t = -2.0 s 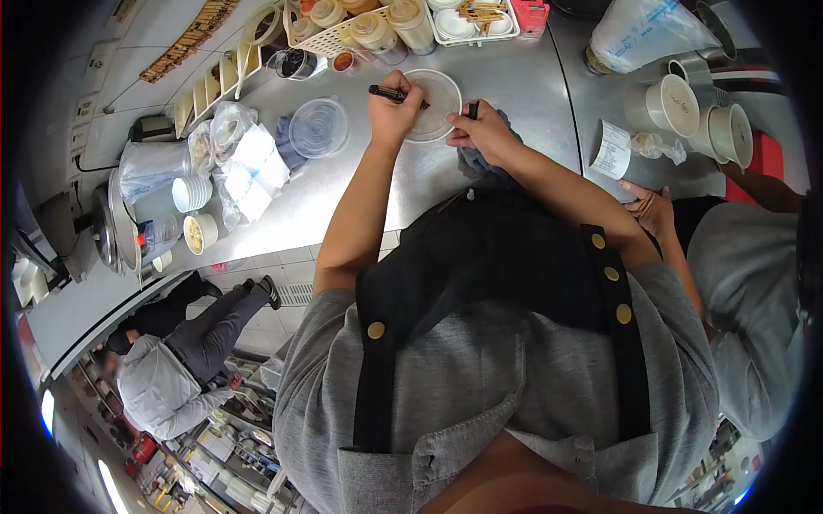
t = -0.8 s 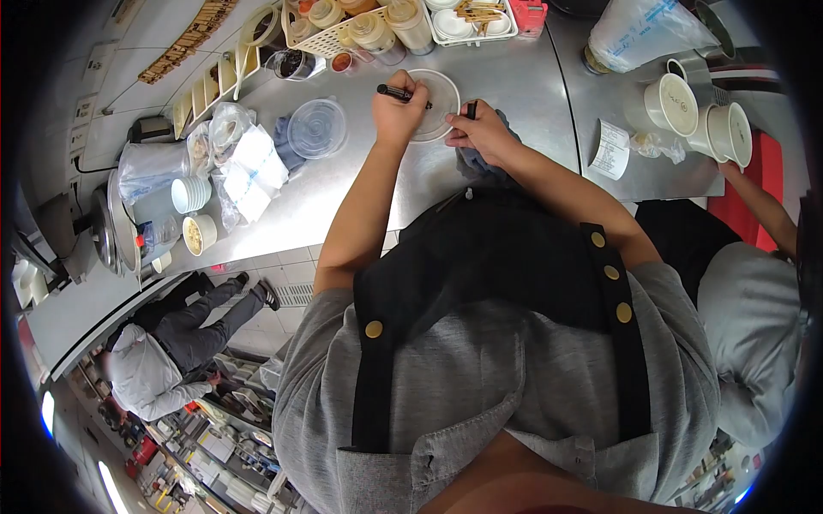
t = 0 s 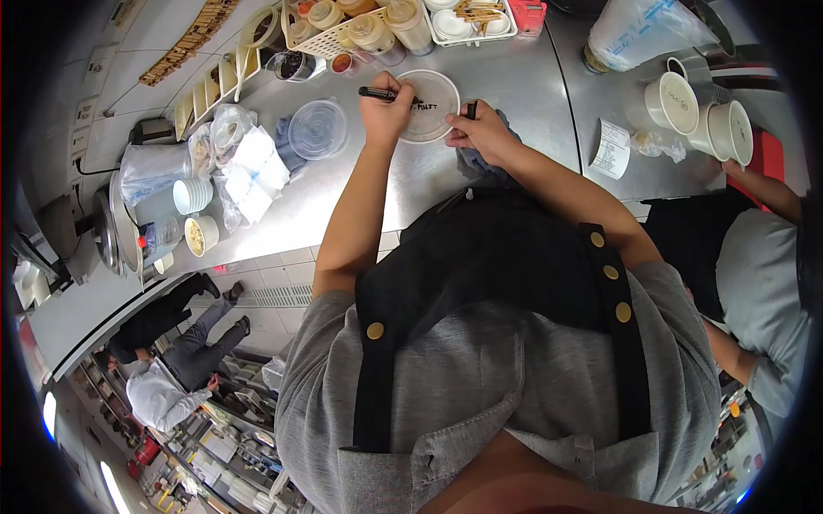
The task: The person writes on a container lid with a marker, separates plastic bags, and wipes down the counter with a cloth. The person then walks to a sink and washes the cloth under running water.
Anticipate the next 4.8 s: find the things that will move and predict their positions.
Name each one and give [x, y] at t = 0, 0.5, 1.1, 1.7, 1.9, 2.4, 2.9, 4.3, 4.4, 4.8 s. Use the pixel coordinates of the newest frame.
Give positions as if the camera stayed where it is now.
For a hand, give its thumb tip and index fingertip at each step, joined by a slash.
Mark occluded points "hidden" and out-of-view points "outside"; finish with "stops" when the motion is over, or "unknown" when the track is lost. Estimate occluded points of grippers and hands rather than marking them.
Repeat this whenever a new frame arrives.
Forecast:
black marker: [386, 95] [403, 93] [444, 156] [339, 137] [333, 144] [395, 124] [512, 151] [549, 100] [523, 79] [416, 100]
white lidded paper container: [426, 105] [430, 107] [430, 107] [429, 105] [502, 108] [715, 116] [693, 109] stops
blue-gray cloth: [484, 159] [484, 159] [484, 159] [484, 159] [484, 159] [484, 159] [531, 175] [493, 159] stops
left hand: [409, 82]/[398, 98] [421, 66]/[422, 93] [466, 132]/[456, 143] [353, 111]/[362, 131] [343, 120]/[354, 139] [417, 127]/[421, 121] [526, 156]/[544, 150] [560, 117]/[565, 93] [538, 100]/[540, 75] [424, 119]/[399, 93]
right hand: [446, 116]/[461, 113] [466, 126]/[457, 114] [467, 152]/[462, 118] [450, 118]/[460, 95] [519, 132]/[513, 101] [716, 142]/[719, 129] [657, 182]/[667, 169] [595, 159]/[610, 132] [595, 158]/[610, 131] [537, 165]/[536, 144]

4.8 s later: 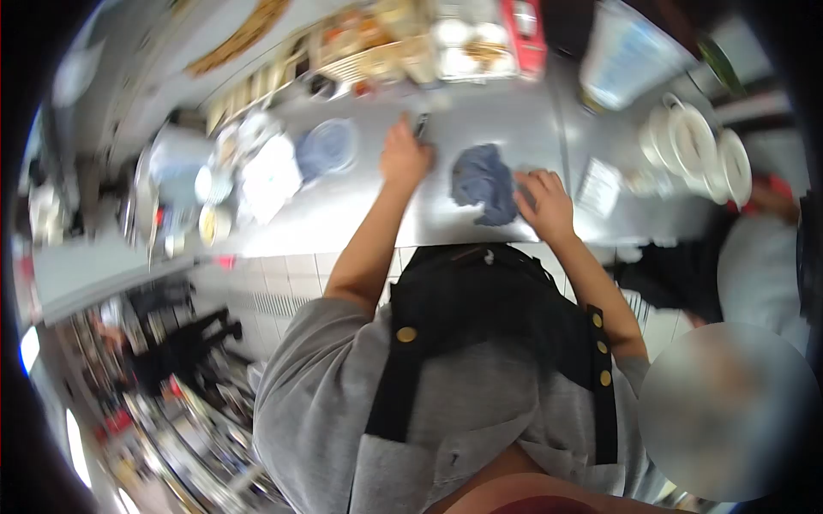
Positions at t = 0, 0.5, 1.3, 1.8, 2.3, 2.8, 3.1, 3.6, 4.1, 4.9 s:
black marker: [420, 130] [363, 132] stops
blue-gray cloth: [485, 182] [454, 157] [409, 122] [398, 148] stops
clear round plastic tub: [332, 144] [333, 143] [333, 121] stops
bottle covered with stacked plastic bags: [626, 57] [626, 57] [626, 57] [610, 61] [502, 77] [401, 96] [391, 95] stops
clear plastic bag with blue print: hidden hidden hidden [262, 165] [228, 146] [259, 187] [280, 177] [343, 167] [365, 198] [459, 209]
clear plastic bag with blue print: hidden hidden hidden hidden hidden hidden hidden [257, 137] [325, 165] [331, 200]
left hand: [422, 146]/[404, 121] [348, 184]/[331, 165] [297, 168]/[280, 164] [277, 175]/[282, 175] [262, 158]/[261, 150] [278, 155]/[279, 124] [263, 138]/[268, 110] [240, 99]/[243, 106] [358, 169]/[394, 109] [420, 160]/[433, 96]
right hand: [518, 195]/[518, 174] [432, 180]/[425, 174] [396, 148]/[387, 130] [637, 53]/[648, 18] [523, 78]/[524, 49] [406, 82]/[400, 24] [329, 160]/[339, 146] [392, 134]/[412, 123] [395, 168]/[410, 155] [468, 176]/[484, 183]

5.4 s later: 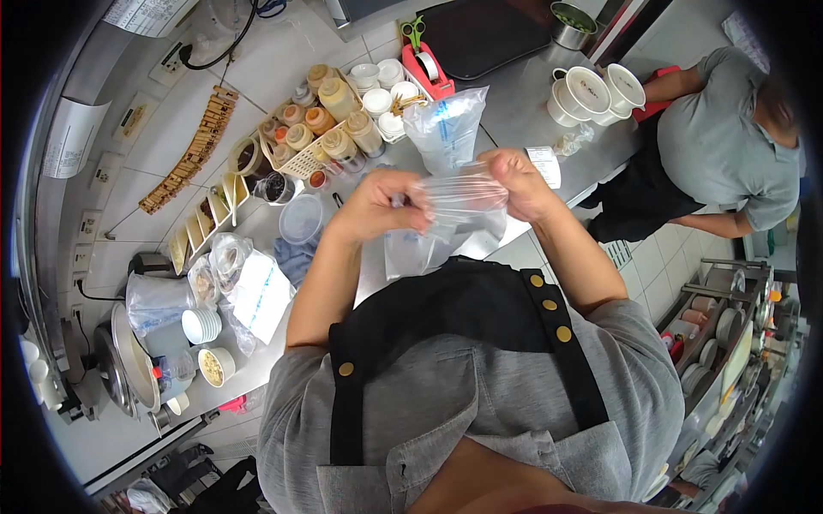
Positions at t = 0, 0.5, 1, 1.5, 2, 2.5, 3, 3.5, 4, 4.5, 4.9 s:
blue-gray cloth: [386, 207] [386, 207] [386, 207] [386, 207] [386, 207] [386, 207] [386, 207] [386, 207] [386, 207] [372, 197] [369, 200]
clear plastic bag with blue print: [460, 209] [473, 132] [443, 132] [439, 128] [439, 128] [439, 128] [439, 128] hidden hidden hidden hidden
clear plastic bag with blue print: [409, 252] [377, 215] [427, 216] [408, 216] [422, 235] [426, 222] [422, 226] [449, 156] [445, 131] stops
left hand: [434, 220]/[430, 215] [349, 92]/[411, 77] [421, 164]/[426, 153] [410, 197]/[409, 167] [420, 214]/[429, 187] [400, 200]/[406, 186] [392, 186]/[403, 190] [355, 108]/[379, 88] [401, 139]/[422, 136] [377, 215]/[375, 204] [262, 277]/[259, 277]
right hand: [497, 158]/[486, 191] [523, 94]/[491, 74] [464, 152]/[460, 136] [428, 200]/[430, 162] [433, 218]/[439, 214] [433, 214]/[443, 207] [454, 223]/[450, 229] [507, 98]/[494, 90] [464, 150]/[455, 137] [415, 222]/[405, 206] [399, 209]/[400, 201]

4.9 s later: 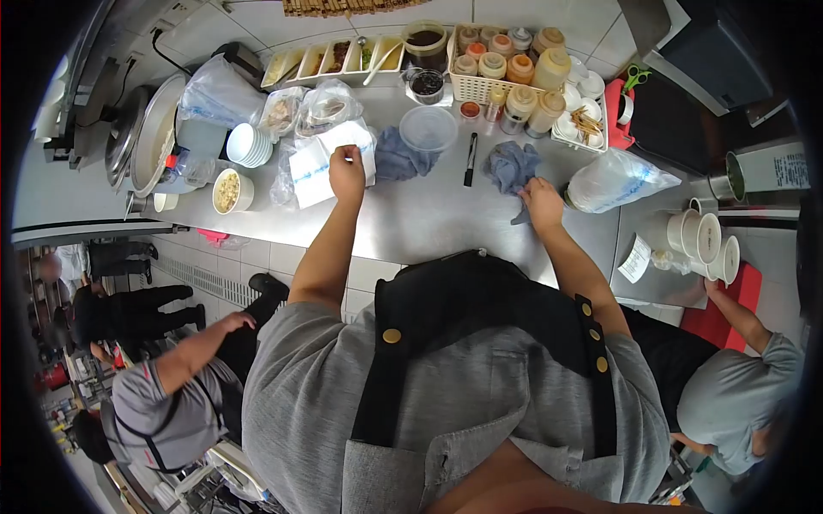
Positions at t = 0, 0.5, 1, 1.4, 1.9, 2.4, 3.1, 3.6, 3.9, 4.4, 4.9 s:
blue-gray cloth: [513, 168] [512, 168] [584, 225] stops
clear plastic bag with blue print: [332, 162] [328, 159] [482, 208] [578, 217] [633, 218] [648, 267] [677, 272] [662, 219] [623, 175] [648, 187] [648, 187]
clear plastic bag with blue print: hidden hidden hidden hidden [499, 172] [560, 229] [595, 271] [566, 242] [550, 228] [572, 210] [606, 248]
left hand: [357, 149]/[354, 147] [369, 166]/[363, 171] [466, 195]/[468, 176] [539, 202]/[553, 168] [500, 120]/[476, 123] [581, 214]/[597, 201] [618, 217]/[614, 236] [616, 137]/[630, 159] [581, 173]/[583, 181] [567, 190]/[578, 164] [588, 208]/[600, 188]
right hand: [522, 195]/[529, 190] [493, 202]/[502, 185] [490, 203]/[490, 167] [547, 199]/[549, 199] [624, 218]/[631, 222] [610, 236]/[622, 221] [668, 233]/[652, 239] [714, 203]/[706, 177] [621, 199]/[619, 184] [595, 216]/[606, 204] [610, 233]/[611, 229]

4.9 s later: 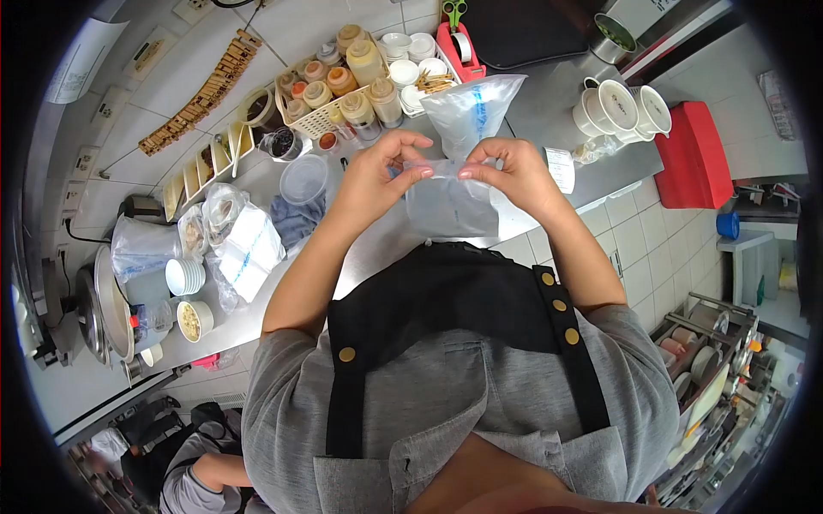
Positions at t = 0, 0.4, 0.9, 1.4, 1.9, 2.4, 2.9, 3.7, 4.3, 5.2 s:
clear plastic bag with blue print: [450, 199] [470, 203] [472, 202] [497, 175] [506, 105] [474, 117] [477, 108] stops
clear plastic bag with blue print: hidden hidden hidden hidden hidden hidden hidden [345, 210] [438, 193] [447, 199]
clear plastic bag with blue print: hidden hidden hidden hidden hidden hidden hidden hidden [370, 181] [381, 214]
left hand: [427, 170]/[426, 145] [435, 166]/[436, 162] [439, 147]/[445, 127] [417, 139]/[439, 131] [377, 83]/[436, 68] [443, 124]/[439, 116] [270, 213]/[271, 217] [353, 204]/[349, 201] [306, 152]/[307, 142] [423, 181]/[418, 170]
right hand: [469, 176]/[470, 171] [507, 148]/[500, 169] [480, 179]/[491, 183] [539, 143]/[534, 143] [517, 107]/[498, 91] [486, 143]/[485, 129] [414, 205]/[416, 195] [384, 218]/[380, 192] [460, 159]/[464, 163] [453, 189]/[461, 170]

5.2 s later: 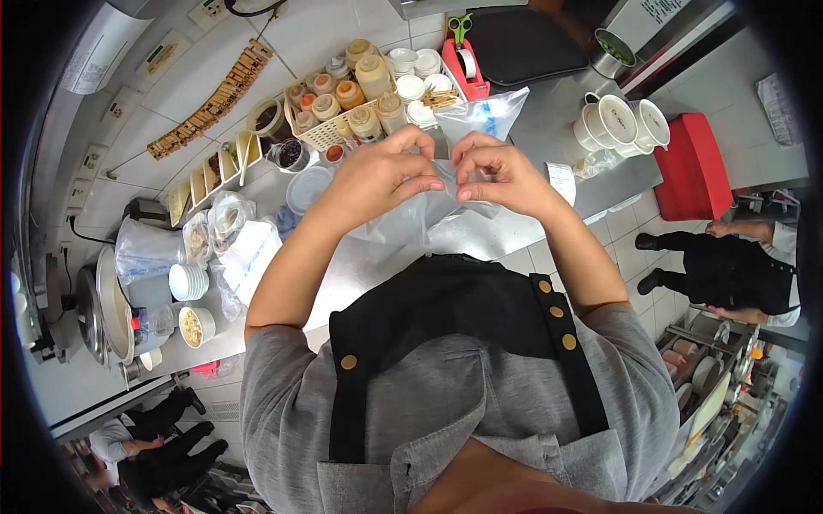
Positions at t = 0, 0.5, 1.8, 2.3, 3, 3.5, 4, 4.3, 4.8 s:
clear plastic bag with blue print: [457, 208] [450, 215] [479, 132] [482, 119] [482, 119] [482, 119] hidden hidden hidden
clear plastic bag with blue print: [390, 224] [385, 247] [441, 221] [437, 210] [464, 223] [477, 217] [488, 131] [482, 141] [497, 134]
left hand: [431, 193]/[426, 182] [444, 208]/[432, 201] [451, 161]/[456, 162] [423, 185]/[432, 160] [452, 218]/[446, 200] [444, 187]/[442, 175] [382, 107]/[433, 89] [428, 142]/[441, 133] [397, 162]/[391, 152]
right hand: [459, 201]/[467, 183] [470, 211]/[478, 197] [502, 145]/[490, 138] [452, 197]/[452, 179] [459, 216]/[474, 197] [501, 181]/[490, 196] [561, 85]/[497, 77] [494, 140]/[484, 135] [494, 174]/[495, 177]

